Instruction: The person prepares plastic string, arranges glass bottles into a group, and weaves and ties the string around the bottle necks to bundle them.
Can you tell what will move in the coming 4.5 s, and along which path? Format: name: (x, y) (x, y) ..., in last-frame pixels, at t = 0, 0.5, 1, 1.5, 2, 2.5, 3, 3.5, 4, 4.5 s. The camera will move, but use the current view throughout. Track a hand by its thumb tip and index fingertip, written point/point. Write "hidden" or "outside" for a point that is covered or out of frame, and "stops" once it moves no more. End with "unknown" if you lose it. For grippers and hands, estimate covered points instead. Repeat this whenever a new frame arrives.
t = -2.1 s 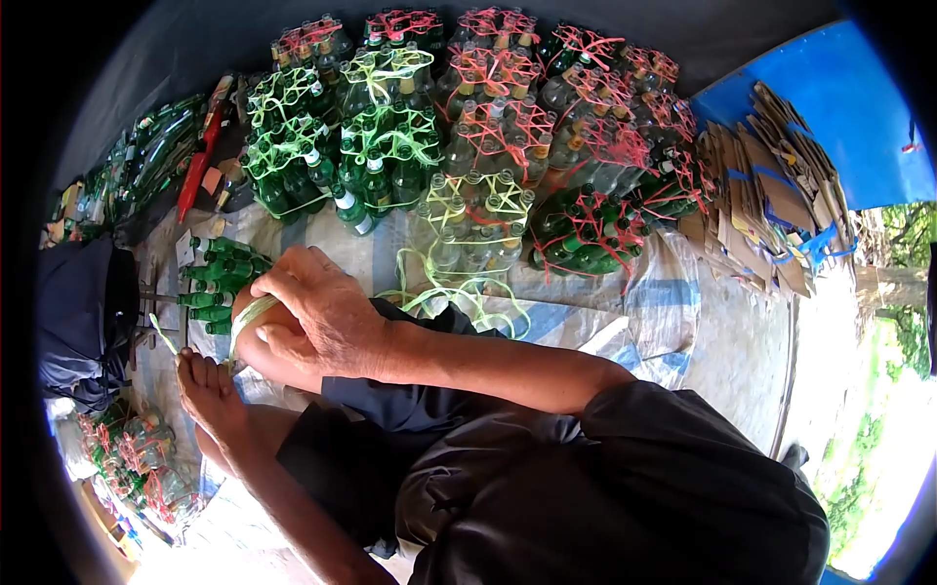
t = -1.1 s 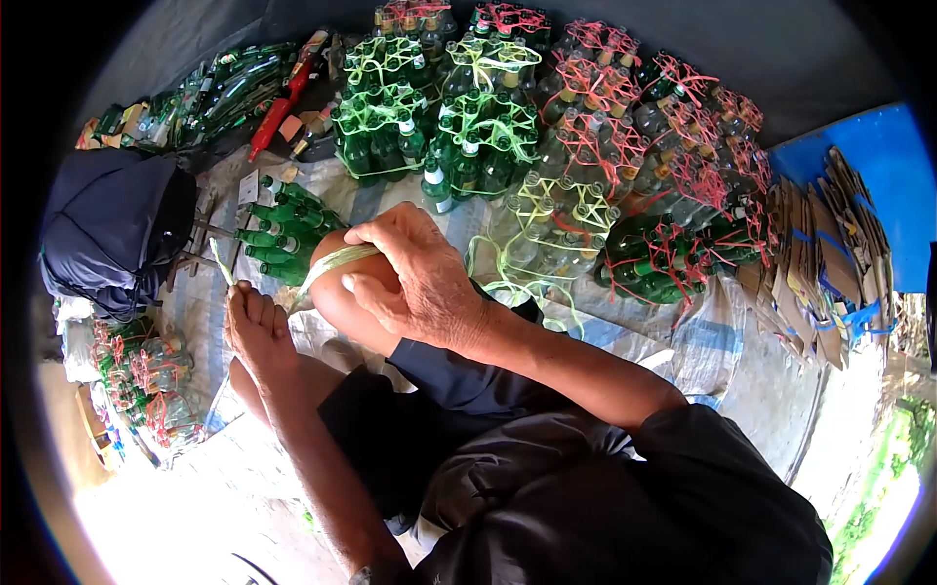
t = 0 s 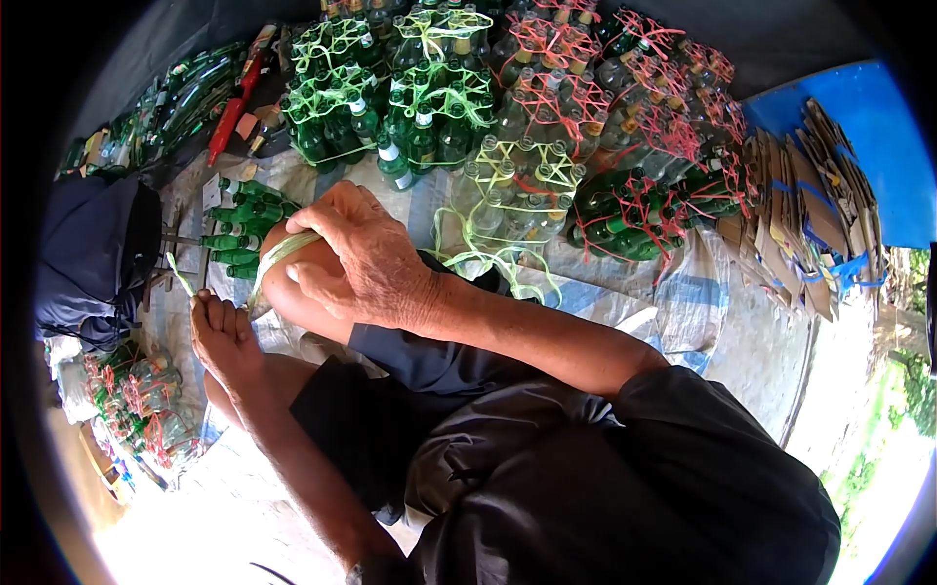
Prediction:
light green plastic string: (287, 247) (286, 249) (281, 246) (250, 265) (243, 263) (233, 248) (221, 244) (237, 266) (217, 282) (215, 250)
left hand: (197, 297)/(207, 294) (195, 299)/(206, 296) (178, 306)/(192, 301) (149, 307)/(165, 299) (143, 295)/(162, 286) (103, 292)/(127, 282) (138, 281)/(154, 272) (194, 301)/(209, 304) (184, 268)/(209, 261) (204, 274)/(221, 287)
right hand: (309, 266)/(303, 225) (306, 264)/(304, 219) (305, 244)/(303, 212) (290, 243)/(292, 217) (297, 218)/(294, 212) (297, 203)/(304, 213) (279, 200)/(292, 211) (235, 235)/(253, 242) (208, 267)/(227, 268) (215, 227)/(232, 233)

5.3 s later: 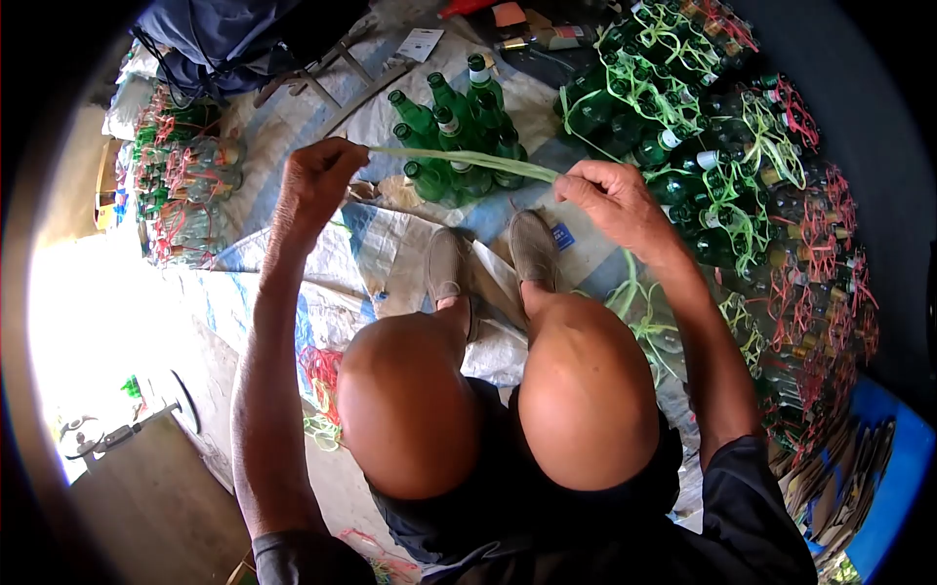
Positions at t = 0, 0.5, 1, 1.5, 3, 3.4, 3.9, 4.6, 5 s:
light green plastic string: (468, 158) (445, 75) (457, 56) (558, 174) (575, 213) (575, 216) (580, 252) (456, 249) (461, 252)
left hand: (361, 152)/(365, 161) (331, 84)/(329, 91) (358, 85)/(356, 90) (386, 136)/(383, 143) (408, 168)/(412, 175) (410, 175)/(416, 181) (414, 191)/(418, 194) (438, 208)/(446, 212) (449, 213)/(458, 217)
right hand: (560, 184)/(564, 199) (551, 88)/(557, 105) (517, 49)/(522, 59) (513, 93)/(515, 97) (541, 152)/(539, 147) (550, 170)/(547, 156) (536, 173)/(534, 172) (524, 183)/(525, 187) (527, 188)/(525, 193)

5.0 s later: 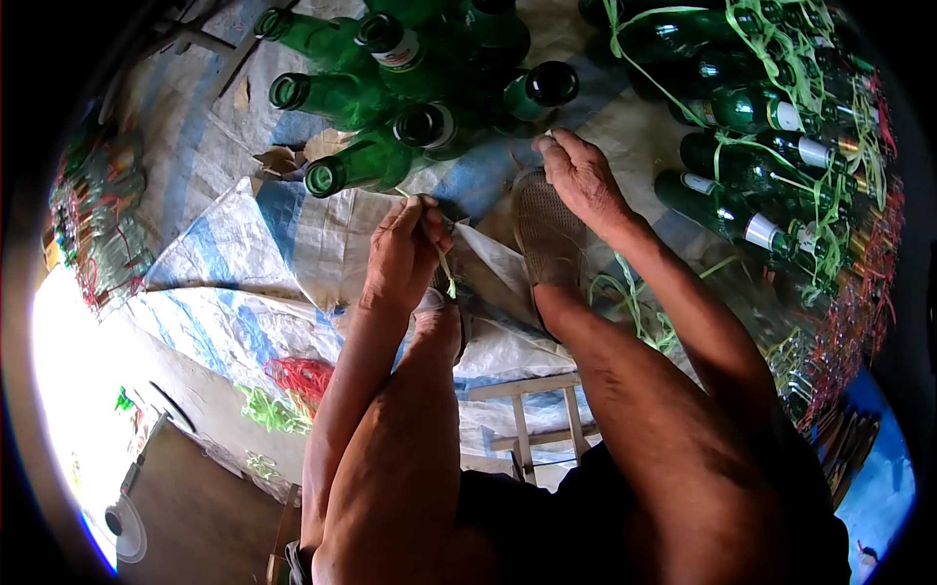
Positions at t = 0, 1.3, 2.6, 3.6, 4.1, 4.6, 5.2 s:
light green plastic string: (442, 260) (554, 170) (557, 223) (546, 236) stops
left hand: (414, 197)/(431, 202) (507, 169)/(530, 177) (537, 153)/(544, 164) (527, 155)/(529, 143) (537, 151)/(536, 148) (534, 148)/(531, 154) (536, 144)/(529, 160)
right hand: (546, 144)/(539, 146) (553, 202)/(552, 222) (563, 169)/(555, 181) (589, 155)/(581, 167) (577, 123)/(564, 135) (575, 128)/(550, 134) (540, 135)/(537, 143)

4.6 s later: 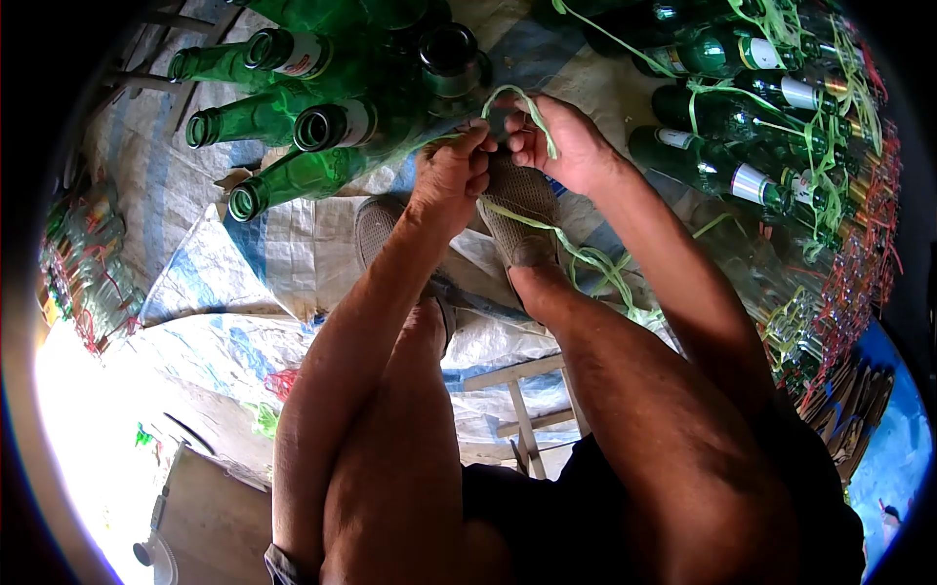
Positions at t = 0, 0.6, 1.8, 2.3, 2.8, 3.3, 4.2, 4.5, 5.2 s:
right hand: (525, 96)/(499, 106) (486, 110)/(485, 118) (510, 142)/(521, 146) (526, 121)/(529, 111) (504, 117)/(515, 125) (500, 81)/(511, 85) (498, 85)/(509, 86) (499, 84)/(512, 87) (508, 100)/(504, 97)

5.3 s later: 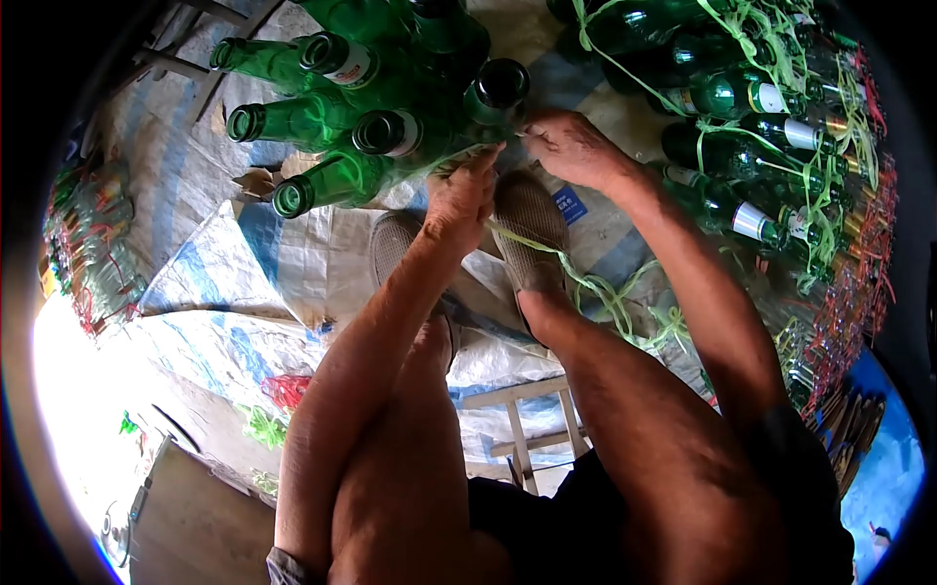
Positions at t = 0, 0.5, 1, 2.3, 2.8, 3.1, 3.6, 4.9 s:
left hand: (498, 147)/(500, 147) (495, 147)/(496, 150) (494, 149)/(495, 152) (481, 164)/(495, 179) (482, 163)/(503, 167) (482, 161)/(486, 175) (482, 165)/(485, 171) (496, 169)/(497, 162)
right hand: (526, 134)/(520, 132) (519, 130)/(517, 134) (517, 133)/(512, 137) (497, 150)/(494, 152) (499, 154)/(496, 156) (500, 154)/(499, 160) (499, 153)/(501, 164) (507, 158)/(502, 168)

